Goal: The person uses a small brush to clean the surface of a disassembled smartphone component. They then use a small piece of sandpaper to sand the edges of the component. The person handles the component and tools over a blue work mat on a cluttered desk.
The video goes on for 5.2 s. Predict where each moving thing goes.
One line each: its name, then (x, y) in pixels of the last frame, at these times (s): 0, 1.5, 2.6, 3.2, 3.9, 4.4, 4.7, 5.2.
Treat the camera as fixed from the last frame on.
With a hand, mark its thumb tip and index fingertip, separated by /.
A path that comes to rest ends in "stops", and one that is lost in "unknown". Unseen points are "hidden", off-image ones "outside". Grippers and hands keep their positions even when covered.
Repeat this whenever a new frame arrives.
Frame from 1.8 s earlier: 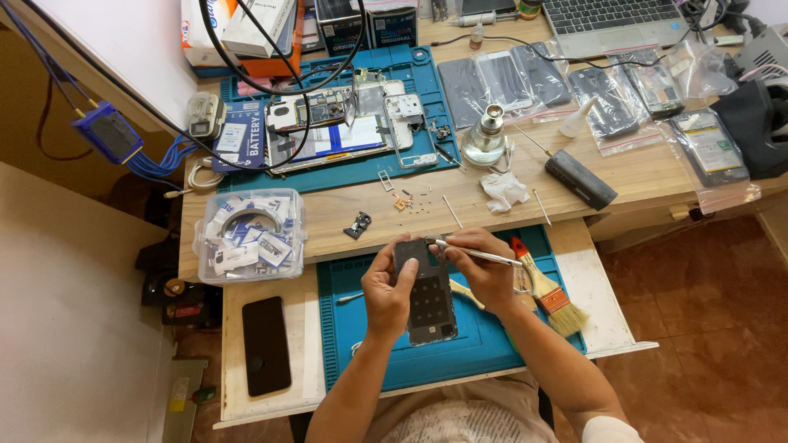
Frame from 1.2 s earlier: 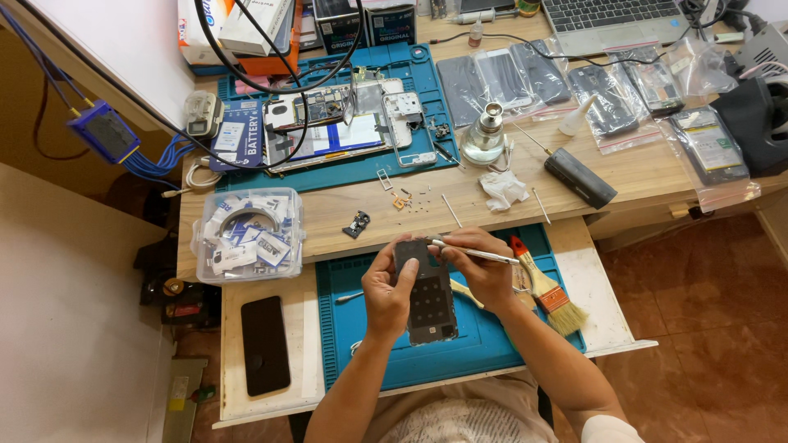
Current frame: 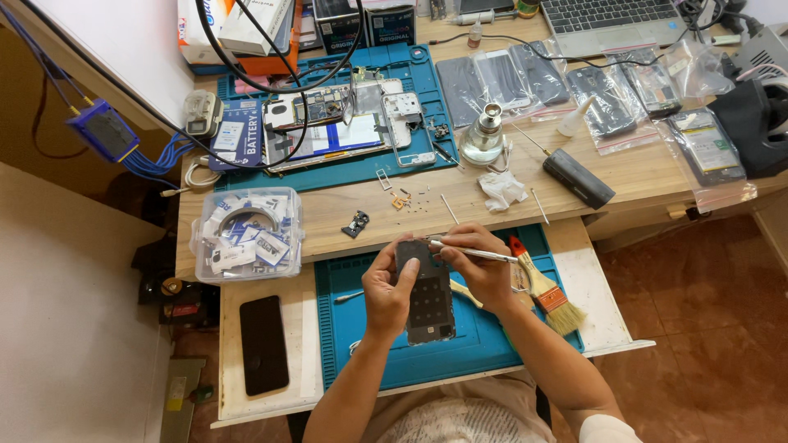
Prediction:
phone back cover: (425, 292) (429, 292) (430, 292) (425, 279) (435, 289) (436, 273) (433, 288) (436, 294)
silver precision knife: (473, 252) (470, 256) (471, 256) (474, 255) (459, 271) (473, 250) (460, 269) (460, 270)
left hand: (415, 262)/(411, 234) (420, 263)/(415, 235) (419, 263)/(416, 237) (407, 258)/(399, 232) (399, 248)/(401, 269) (371, 243)/(374, 225) (403, 252)/(405, 250) (400, 250)/(410, 255)
right hand: (442, 248)/(441, 238) (438, 252)/(438, 244) (443, 250)/(441, 243) (440, 244)/(436, 233) (434, 269)/(430, 262) (445, 257)/(449, 241) (437, 272)/(433, 260) (437, 277)/(435, 265)

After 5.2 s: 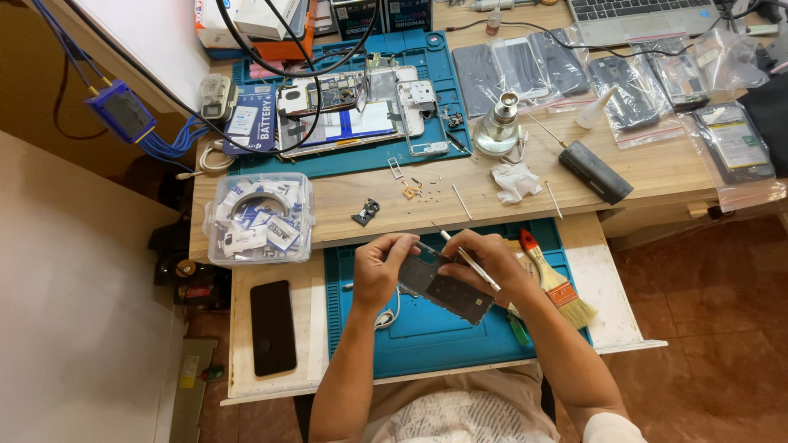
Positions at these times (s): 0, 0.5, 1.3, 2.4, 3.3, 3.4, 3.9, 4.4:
phone back cover: (445, 282) (445, 283) (440, 285) (442, 266) (408, 262) (408, 263) (411, 269) (410, 269)
silver precision knife: (469, 260) (468, 260) (462, 264) (475, 251) (488, 248) (487, 247) (483, 253) (493, 255)
left hand: (409, 237)/(420, 243) (396, 231)/(420, 237) (406, 232)/(410, 240) (384, 228)/(375, 208) (402, 263)/(422, 219) (401, 264)/(422, 220) (408, 272)/(433, 229) (407, 268)/(435, 229)
right hand: (446, 266)/(444, 253) (446, 268)/(446, 253) (442, 269)/(438, 257) (449, 251)/(454, 234) (458, 244)/(472, 229) (458, 245)/(472, 230) (457, 246)/(465, 233) (482, 251)/(463, 235)

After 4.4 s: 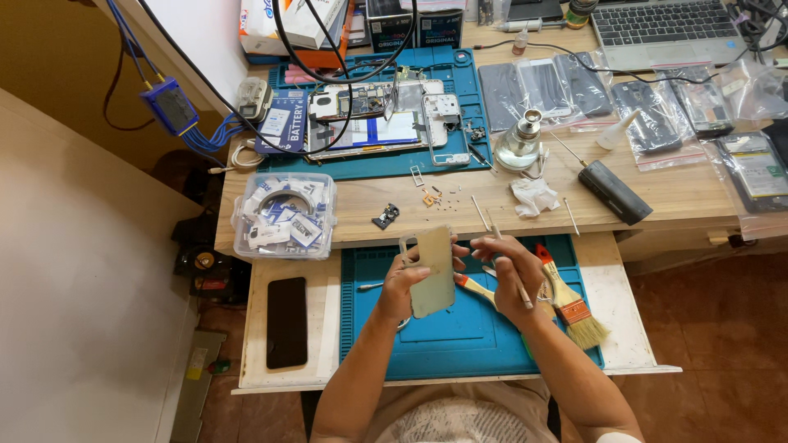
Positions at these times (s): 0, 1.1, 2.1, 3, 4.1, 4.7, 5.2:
phone back cover: (428, 272) (436, 267) (438, 271) (445, 285) stops
silver precision knife: (511, 263) (488, 286) (482, 277) (471, 285) stops
left hand: (425, 271)/(454, 235) (409, 258)/(434, 220) (404, 241)/(404, 231) (433, 243)/(441, 238) stops
right hand: (501, 258)/(482, 242) (445, 302)/(455, 256) (452, 273)/(458, 251) (449, 268)/(445, 258) (441, 266)/(443, 255) stops

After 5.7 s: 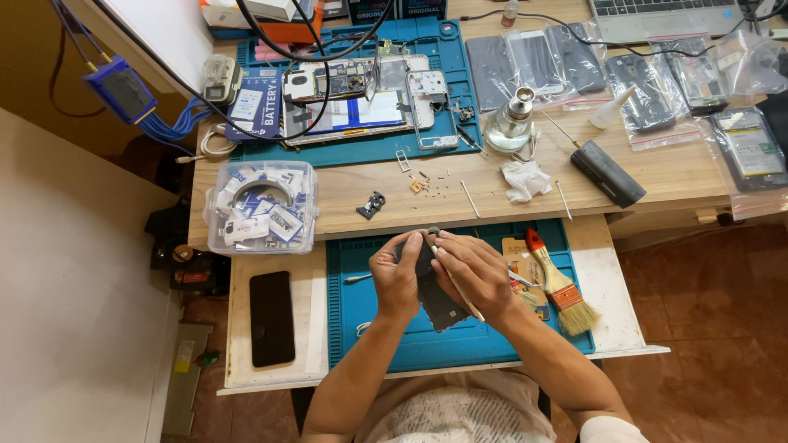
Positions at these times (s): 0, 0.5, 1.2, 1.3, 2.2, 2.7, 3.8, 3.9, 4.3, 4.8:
phone back cover: (433, 281) (435, 280) (435, 280) (435, 280) (434, 280) (434, 279) (444, 271) (443, 271) (442, 269) (442, 264)
silver precision knife: (457, 283) (458, 283) (459, 283) (459, 282) (459, 284) (458, 282) (485, 249) (486, 249) (482, 250) (489, 251)
left hand: (417, 236)/(425, 232) (417, 237)/(425, 232) (418, 236)/(424, 232) (416, 235)/(423, 232) (415, 235)/(423, 231) (414, 236)/(422, 231) (411, 228)/(400, 208) (409, 228)/(400, 208) (411, 228)/(413, 232) (406, 229)/(410, 225)
right hand: (430, 266)/(430, 254) (431, 264)/(430, 254) (433, 265)/(432, 255) (433, 262)/(432, 254) (433, 265)/(434, 256) (431, 263)/(431, 252) (459, 253)/(457, 242) (459, 254)/(458, 241) (456, 255)/(455, 241) (460, 249)/(460, 237)

